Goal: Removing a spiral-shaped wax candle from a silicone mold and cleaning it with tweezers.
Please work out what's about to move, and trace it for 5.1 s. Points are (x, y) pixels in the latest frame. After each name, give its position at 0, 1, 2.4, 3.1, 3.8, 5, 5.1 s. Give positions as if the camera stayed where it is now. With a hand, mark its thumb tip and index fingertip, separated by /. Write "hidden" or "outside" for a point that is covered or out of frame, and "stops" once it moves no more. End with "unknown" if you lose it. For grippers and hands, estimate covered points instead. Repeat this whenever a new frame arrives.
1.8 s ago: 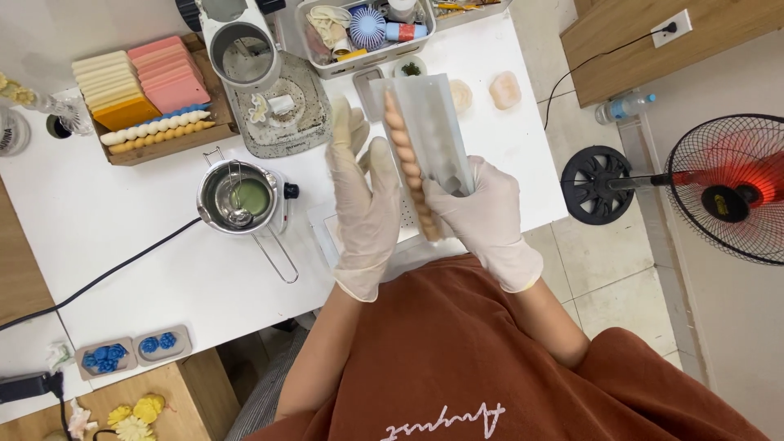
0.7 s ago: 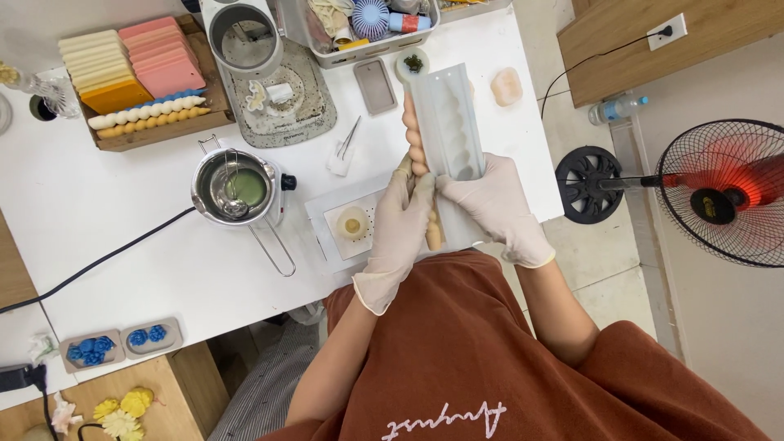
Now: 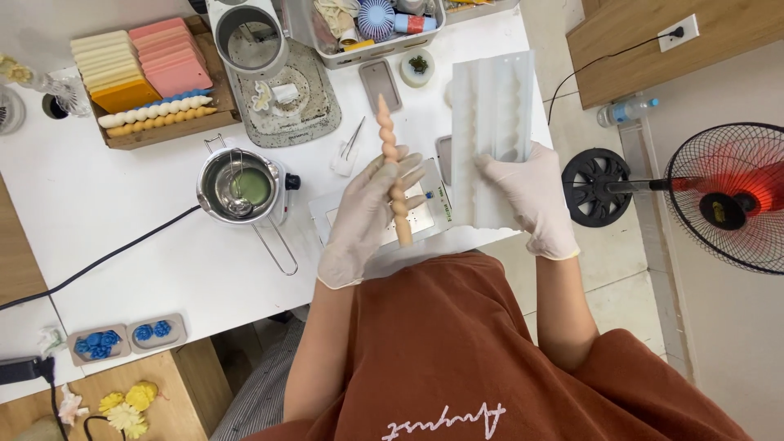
peach spiral candle: (393, 173) (134, 102) (144, 95) stops
translucent silicone mold: (491, 140) (533, 134) (419, 147) (448, 179) (435, 194) (534, 247) (537, 252)
left hand: (392, 163)/(406, 151) (151, 108)/(150, 91) (339, 111)/(331, 65) (412, 136)/(401, 103) (385, 139)/(385, 120) (382, 91)/(372, 90) (383, 90)/(373, 92)
right hand: (479, 157)/(484, 152) (527, 145)/(529, 130) (407, 172)/(411, 150) (441, 187)/(435, 178) (429, 200)/(430, 196) (534, 239)/(530, 238) (537, 244)/(533, 241)

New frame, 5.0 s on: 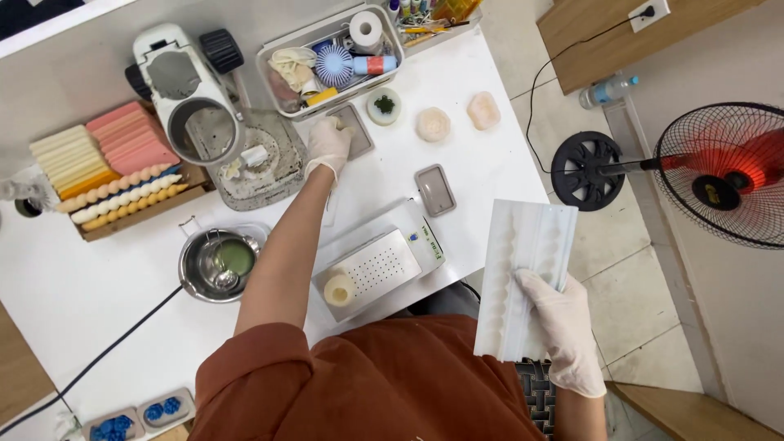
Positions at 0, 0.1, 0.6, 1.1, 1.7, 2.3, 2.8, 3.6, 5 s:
translucent silicone mold: (524, 279) (528, 283) (534, 248) (542, 245) (522, 214) (514, 230) (477, 212) (379, 245) (254, 290)
gray rectangular tray: (349, 131) (351, 135) (354, 133) (336, 140) (370, 225) (391, 248) (388, 265) stops
left hand: (354, 129)/(344, 128) (354, 128)/(345, 130) (346, 128)/(331, 132) (336, 142)/(319, 151) (355, 242)/(344, 182) (375, 245)/(370, 224) (395, 318)/(392, 276) (343, 310)/(353, 239) (221, 320)/(279, 226)
right hand: (523, 273)/(519, 269) (526, 276)/(523, 271) (531, 243)/(527, 235) (540, 240)/(535, 235) (517, 212)/(509, 198) (525, 224)/(507, 206) (498, 204)/(472, 194) (425, 345)/(383, 280) (355, 167)/(346, 165)

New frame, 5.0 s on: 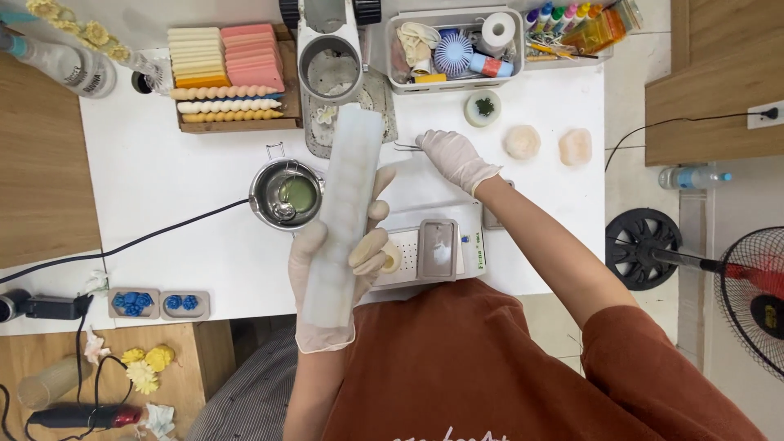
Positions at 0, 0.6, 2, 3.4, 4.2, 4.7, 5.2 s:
translucent silicone mold: (343, 216) (305, 248) (320, 229) (432, 281) (430, 285) (436, 291) (438, 291)
metal tweezers: (414, 147) (427, 157) (435, 150) (508, 267) (496, 259) (495, 249) (498, 251)
left hand: (315, 228)/(379, 169) (308, 273)/(339, 207) (306, 220)/(349, 189) (440, 257)/(447, 245) (437, 264)/(444, 247) (447, 268)/(454, 252) (451, 273)/(457, 253)
right hand: (435, 149)/(427, 145) (431, 161)/(431, 151) (428, 156)/(427, 143) (494, 273)/(494, 255) (499, 260)/(498, 249) (482, 254)/(485, 241) (485, 255)/(482, 250)

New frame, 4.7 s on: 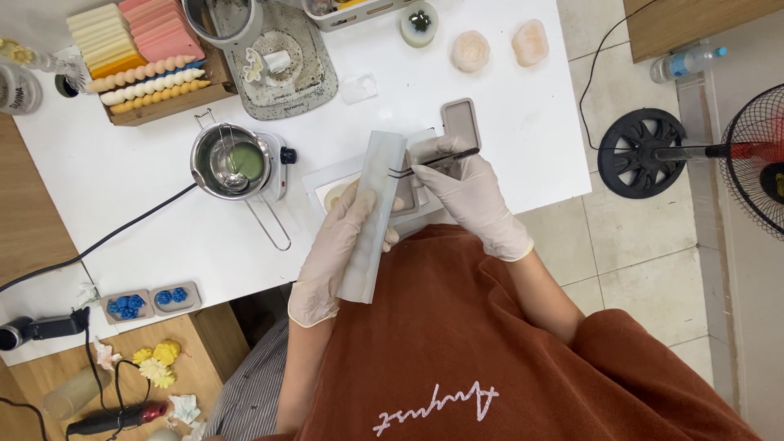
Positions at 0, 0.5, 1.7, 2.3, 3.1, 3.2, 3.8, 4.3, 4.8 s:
translucent silicone mold: (371, 217) (372, 216) (371, 228) (371, 227) (360, 218) (364, 221) (368, 222) (368, 225) (346, 223)
metal tweezers: (434, 162) (435, 163) (434, 163) (430, 162) (424, 172) (421, 182) (419, 194) (417, 189) (409, 191)
left hand: (371, 188)/(387, 174) (374, 191)/(388, 173) (377, 205)/(391, 184) (380, 203)/(395, 181) (367, 197)/(374, 183) (372, 198)/(376, 183) (376, 199)/(373, 186) (376, 200)/(371, 190) (349, 196)/(353, 192)
right hand: (417, 169)/(420, 155) (419, 169)/(416, 164) (417, 176)/(410, 175) (412, 178)/(406, 177) (414, 177)/(406, 170) (407, 188)/(401, 180) (406, 196)/(402, 190) stops

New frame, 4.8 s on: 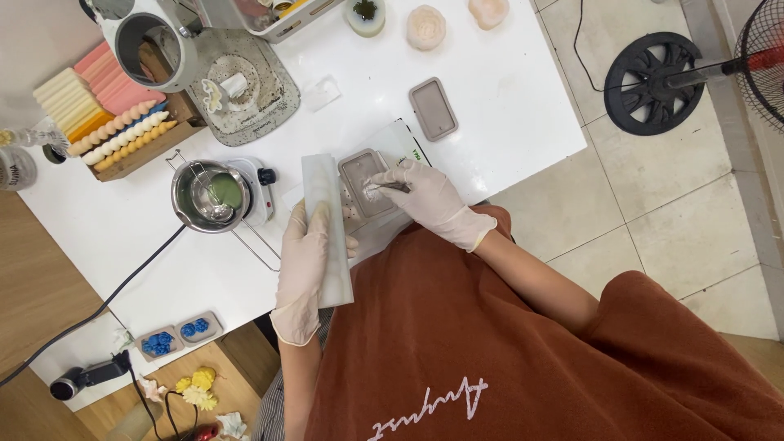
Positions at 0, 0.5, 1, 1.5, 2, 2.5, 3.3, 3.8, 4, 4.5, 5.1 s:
translucent silicone mold: (327, 230) (327, 237) (343, 227) (346, 231) stops
left hand: (324, 203)/(331, 197) (323, 211)/(326, 196) (342, 211)/(344, 187) (339, 207)/(354, 194) (344, 214)/(357, 190) (344, 215)/(354, 188) (346, 220)/(354, 188) stops

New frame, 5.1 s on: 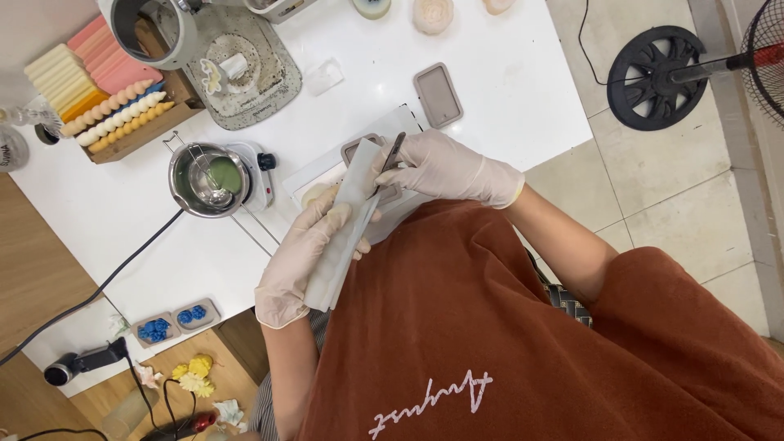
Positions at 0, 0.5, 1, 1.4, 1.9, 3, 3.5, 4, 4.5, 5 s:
translucent silicone mold: (343, 224) (345, 223) (353, 208) (357, 204) (363, 183) (355, 203) (336, 195) (331, 221) (267, 198) (324, 163)
metal tweezers: (390, 160) (390, 160) (385, 156) (393, 175) (392, 162) (404, 151) (403, 172) (413, 153) (406, 165) (390, 178)
left hand: (347, 210)/(360, 181) (348, 209)/(361, 179) (348, 185)/(361, 172) (357, 182)/(355, 169) (373, 187)/(341, 156) (355, 189)/(351, 167) (371, 200)/(356, 167) (312, 216)/(313, 195) (206, 215)/(232, 182) (307, 192)/(301, 164)
right hand: (380, 179)/(382, 178) (381, 181)/(384, 179) (378, 170)/(374, 166) (379, 182)/(377, 177) (376, 168)/(382, 174) (383, 159)/(383, 163) (380, 178)/(381, 175) (396, 157)/(394, 153) (391, 171)/(388, 162) (371, 178)/(369, 174)

